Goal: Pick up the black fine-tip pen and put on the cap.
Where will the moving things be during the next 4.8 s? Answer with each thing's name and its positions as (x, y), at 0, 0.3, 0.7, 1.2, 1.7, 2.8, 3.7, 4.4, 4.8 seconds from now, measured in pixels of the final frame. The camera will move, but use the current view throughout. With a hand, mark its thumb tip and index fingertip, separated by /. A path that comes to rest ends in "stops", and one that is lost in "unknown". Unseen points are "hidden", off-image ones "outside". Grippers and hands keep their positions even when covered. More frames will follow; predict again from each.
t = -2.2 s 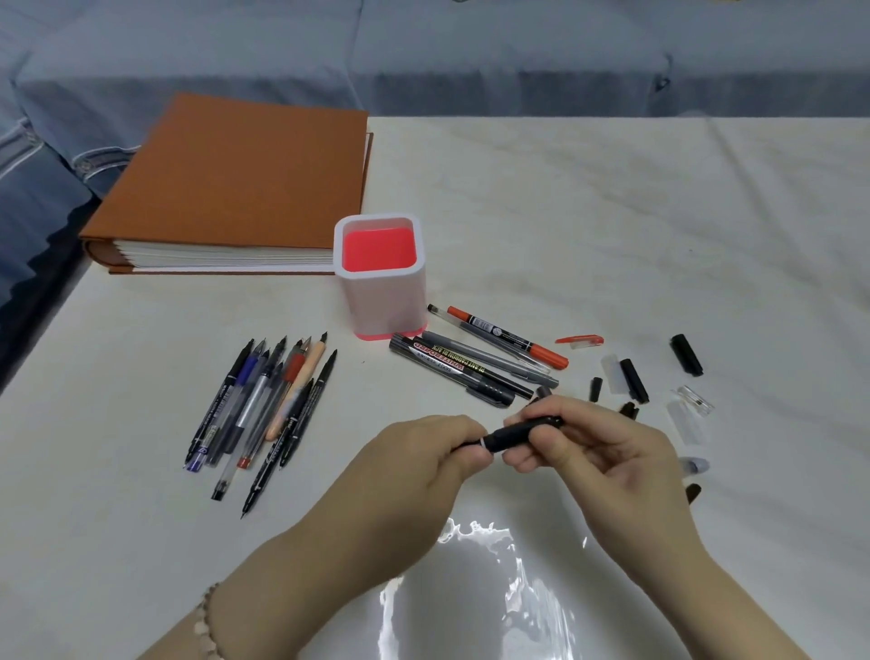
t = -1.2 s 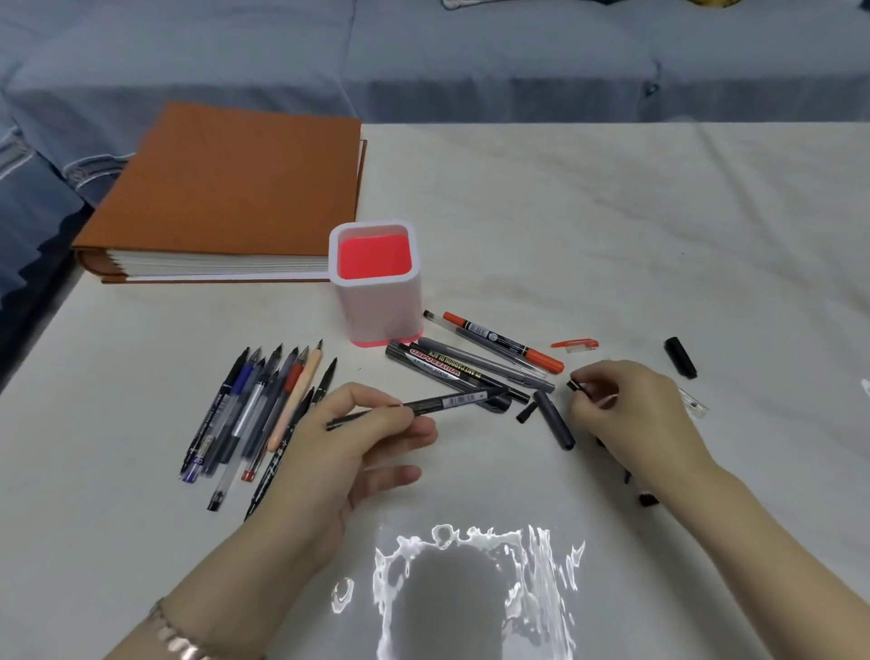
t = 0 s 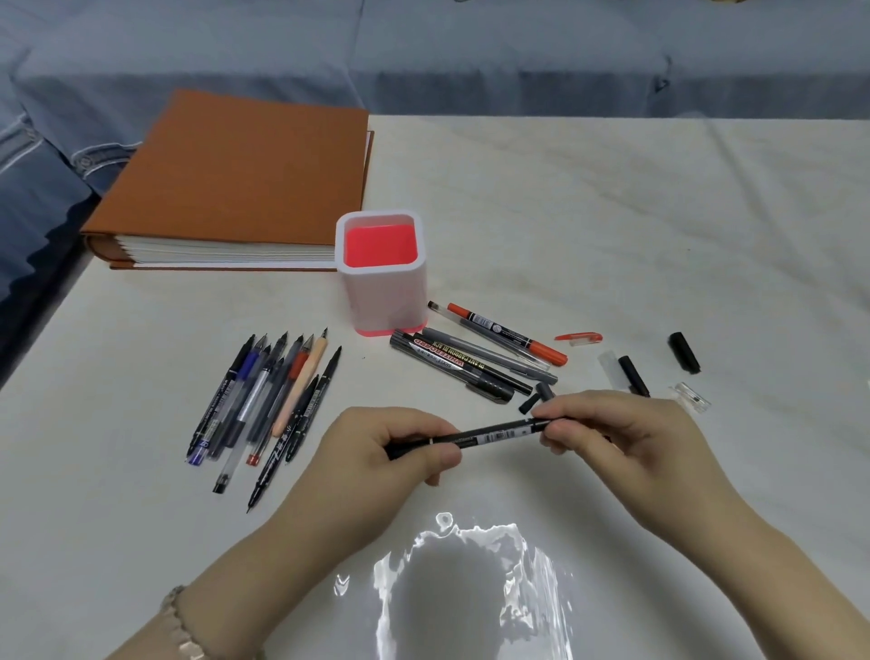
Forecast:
black twin-tip marker: (469, 438) (471, 443) (470, 401) (490, 338) stops
small black cap: (551, 423) (536, 439) hidden hidden hidden hidden hidden hidden hidden
black twin-tip marker: (314, 404) (314, 404) (314, 404) (321, 385) (370, 378) (386, 356) (383, 368) (467, 373) (449, 385)
small black cap: hidden hidden hidden hidden (607, 438) (500, 405) (501, 398) (525, 419) (535, 457)
left hand: (464, 450)/(481, 448) (461, 449)/(459, 433) (418, 424)/(422, 384) (321, 400)/(316, 389) (366, 377)/(351, 393) (386, 332)/(402, 325) (369, 347)/(380, 328) (456, 361)/(463, 362) (431, 362)/(435, 368)
right hand: (546, 431)/(522, 420) (537, 447)/(518, 458) (507, 401)/(488, 397) (529, 377)/(519, 357) (602, 418)/(584, 411) (474, 410)/(475, 390) (484, 405)/(487, 377) (522, 422)/(521, 415) (538, 459)/(530, 451)

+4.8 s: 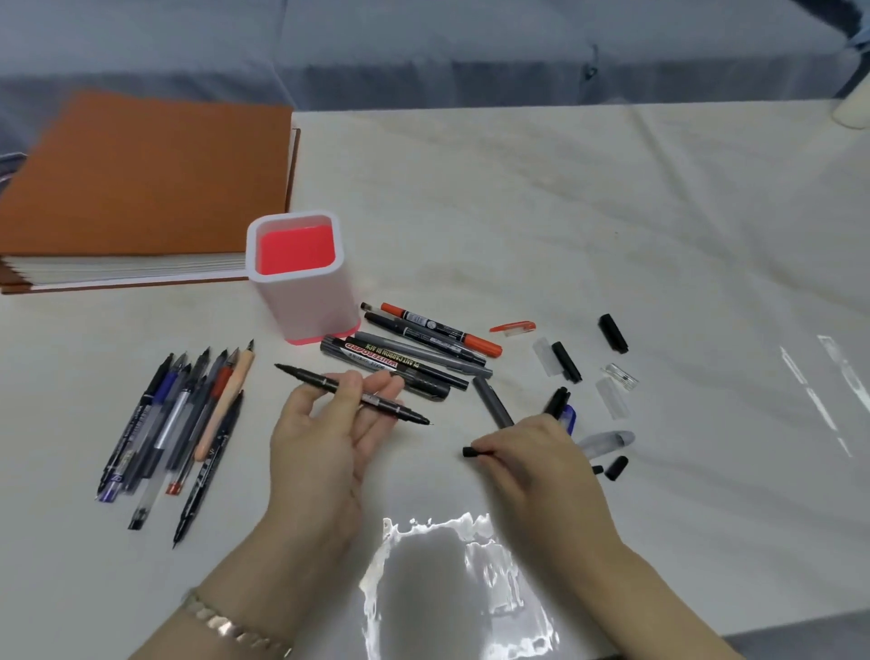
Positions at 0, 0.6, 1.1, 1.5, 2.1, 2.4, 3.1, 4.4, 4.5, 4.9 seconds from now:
black twin-tip marker: (353, 395) (392, 424) (364, 433) (330, 417) (339, 415) (342, 406) (362, 409) (402, 451) (399, 451) (413, 472)
small black cap: (474, 452) hidden hidden hidden hidden hidden (491, 444) stops
small black cap: (617, 468) (589, 475) (516, 472) (448, 429) (423, 427) (426, 430) hidden hidden hidden hidden
black marker cap with clip: (556, 404) (556, 404) (556, 404) (556, 404) (556, 404) (556, 404) (549, 412) (456, 431) (443, 438) (436, 465)
left hand: (352, 368)/(356, 374) (392, 396)/(397, 402) (363, 403)/(372, 404) (325, 383)/(339, 385) (353, 389)/(358, 389) (365, 397)/(368, 394) (366, 423)/(375, 401) (425, 460)/(433, 447) (443, 467)/(434, 419) (428, 470)/(432, 482)
right hand: (473, 455)/(465, 448) (585, 495)/(575, 478) (513, 478)/(507, 481) (445, 438)/(434, 432) (425, 435)/(410, 422) (441, 428)/(418, 442) (538, 419)/(528, 394) (453, 390)/(434, 425) (448, 398)/(432, 436) (441, 434)/(432, 458)

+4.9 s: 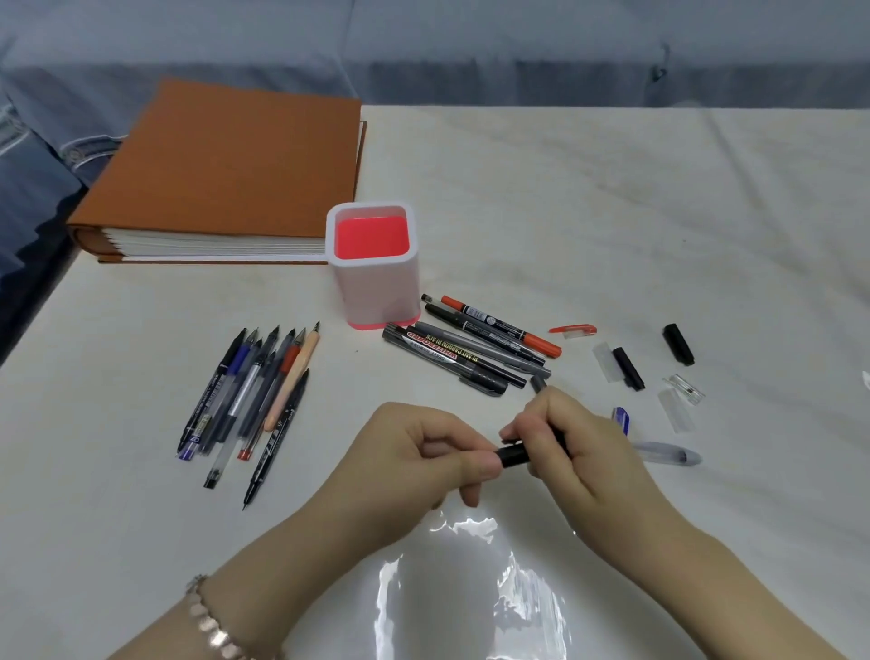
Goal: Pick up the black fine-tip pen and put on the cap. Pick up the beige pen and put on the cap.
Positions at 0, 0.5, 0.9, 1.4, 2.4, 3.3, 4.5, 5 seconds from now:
black twin-tip marker: (500, 457) (480, 456) (508, 331) (494, 343) stops
small black cap: (550, 443) (550, 443) (550, 443) (551, 443) (500, 414) (530, 439) (507, 426) (507, 426)
small black cap: (546, 421) (546, 421) (546, 421) (546, 421) hidden hidden (514, 418) (509, 422)
black marker cap with clip: (519, 453) (495, 455) hidden hidden hidden hidden hidden hidden
black twin-tip marker with white lettering: (277, 438) (277, 438) (280, 407) (351, 390) (399, 386) (370, 380) (401, 398) (416, 402)
left hand: (499, 459)/(506, 471) (478, 457)/(478, 452) (285, 416)/(279, 413) (359, 379)/(372, 381) (405, 366)/(412, 353) (377, 360)/(381, 368) (402, 377)/(415, 379) (436, 397)/(437, 383)
right hand: (526, 424)/(509, 447) (484, 428)/(485, 453) (522, 322)/(512, 327) (552, 468)/(537, 447) (485, 428)/(474, 392) (515, 443)/(504, 434) (496, 428)/(496, 413) (494, 426)/(485, 414)

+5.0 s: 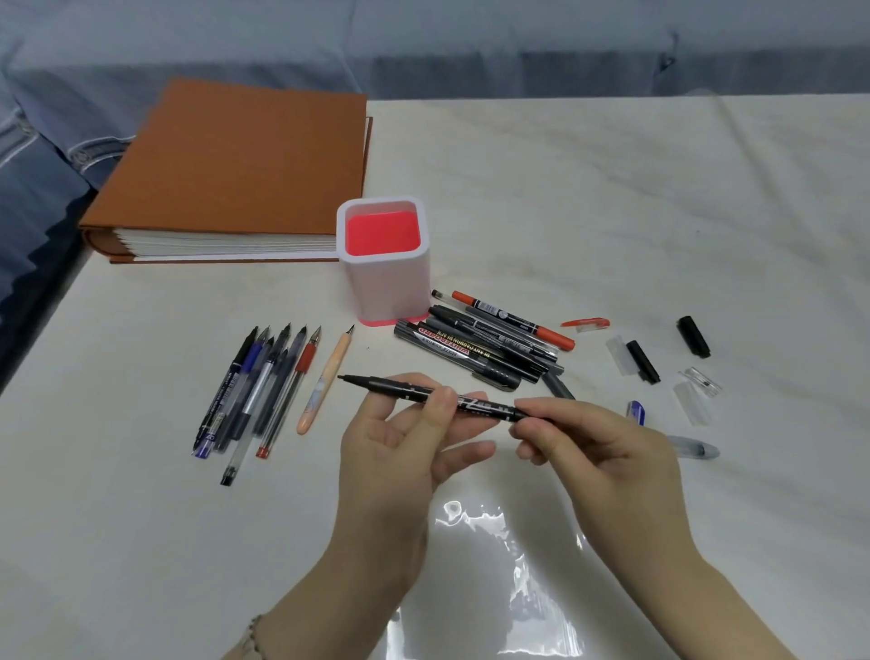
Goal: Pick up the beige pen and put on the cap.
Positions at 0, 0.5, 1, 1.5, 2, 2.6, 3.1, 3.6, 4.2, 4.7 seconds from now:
small black cap: (527, 416) (546, 429) hidden hidden hidden hidden hidden hidden hidden hidden
black twin-tip marker with white lettering: (435, 397) (501, 367) (468, 350) (480, 395) (496, 405) (507, 413) (503, 407) (503, 394) (466, 407) (473, 414)
slim black pen cap: (642, 362) (642, 362) (637, 357) (619, 351) (582, 380) (581, 405) (630, 393) stops
thick black marker cap: (693, 336) (693, 336) (693, 336) (693, 336) (693, 336) (693, 336) (693, 336) (677, 326) (590, 374) (577, 378)
left hand: (454, 393)/(454, 378) (510, 350)/(522, 341) (465, 356)/(487, 370) (487, 397)/(490, 383) (500, 415)/(503, 392) (498, 423)/(504, 424) (507, 411)/(508, 415) (509, 400)/(510, 400) (474, 417)/(479, 402) (483, 425)/(488, 408)
right hand: (512, 421)/(504, 408) (564, 407)/(559, 396) (639, 356)/(632, 345) (595, 357)/(585, 337) (574, 387)/(543, 376) (560, 414)/(539, 391) (659, 365)/(646, 344) (668, 328)/(672, 325) (578, 379)/(576, 368) (578, 384)/(559, 371)

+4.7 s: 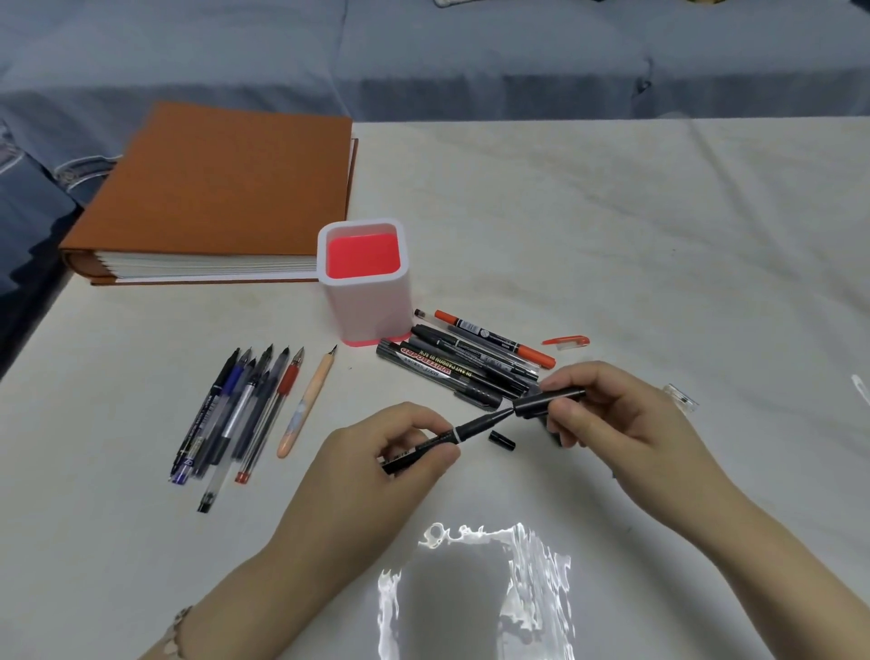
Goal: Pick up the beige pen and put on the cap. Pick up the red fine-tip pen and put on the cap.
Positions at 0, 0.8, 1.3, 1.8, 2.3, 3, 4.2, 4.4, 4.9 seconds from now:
black twin-tip marker with white lettering: (447, 438) (469, 439) (526, 406) (498, 345) stops
thick black marker cap: (549, 401) (503, 434) (558, 425) hidden hidden hidden hidden hidden hidden
beige pen: (307, 401) (307, 401) (318, 370) (341, 381) (462, 421) (437, 427) (473, 438) (426, 445) (470, 343)
translucent gray pen cap: (668, 465) (668, 465) (668, 465) (663, 464) (659, 464) (544, 378) (505, 431) (478, 448) (501, 408)
left hand: (459, 449)/(464, 432) (463, 442)/(466, 451) (321, 398)/(310, 389) (310, 393)/(328, 373) (465, 417)/(474, 429) (444, 434)/(454, 430) (487, 441)/(461, 465) (384, 418)/(378, 430) (275, 424)/(270, 423)
right hand: (551, 406)/(532, 394) (507, 437)/(482, 413) (539, 420)/(529, 430) (522, 363)/(515, 342) (643, 487)/(644, 450) (536, 369)/(533, 375) (478, 444)/(458, 424) (444, 452)/(438, 448) (505, 353)/(494, 359)

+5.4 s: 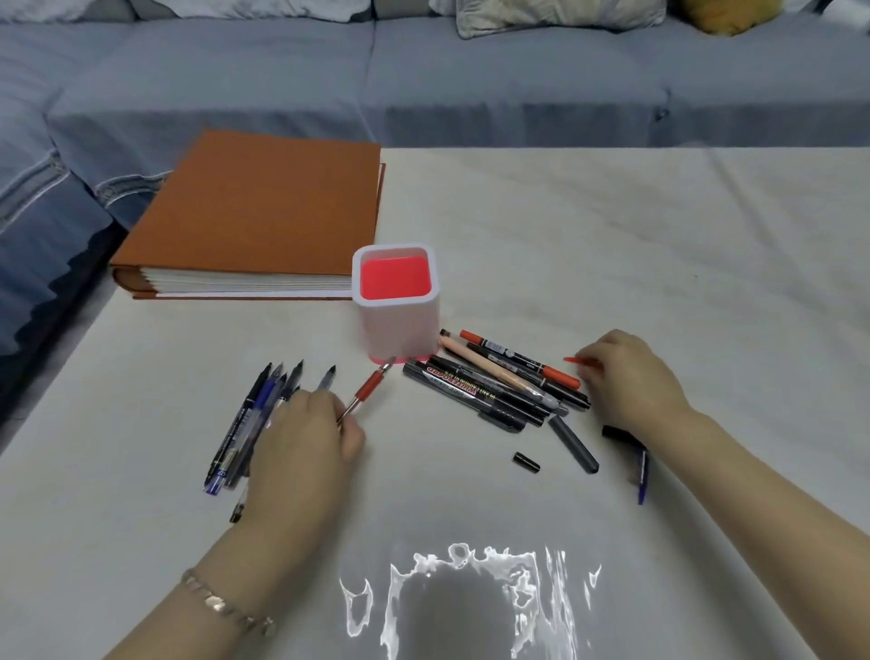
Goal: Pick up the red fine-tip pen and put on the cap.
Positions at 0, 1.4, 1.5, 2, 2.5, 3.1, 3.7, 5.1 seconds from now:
red fine-tip pen: (353, 403) (488, 456) (491, 465) (525, 371) (480, 387) (489, 391) stops
clear pen cap with red clip: (582, 361) (548, 441) (546, 448) (579, 393) (529, 412) stops
dark gray gel pen: (324, 384) (324, 384) (324, 384) (301, 383) (322, 408) (467, 430) (498, 431) (516, 488)
frosted clear pen cap: (613, 397) (613, 397) (613, 397) hidden hidden (615, 400) (611, 412) (542, 480)
left hand: (340, 415)/(337, 429) (485, 449)/(497, 477) (475, 459)/(491, 485) (310, 435)/(307, 415) (307, 428)/(302, 438) (460, 433)/(469, 438) (489, 436)/(503, 423) (506, 480)/(511, 497)
right hand: (584, 358)/(575, 355) (534, 445)/(517, 436) (532, 465)/(510, 442) (576, 397)/(559, 391) (541, 395)/(537, 373) (621, 392)/(631, 385) (593, 423)/(606, 413) (536, 479)/(525, 477)

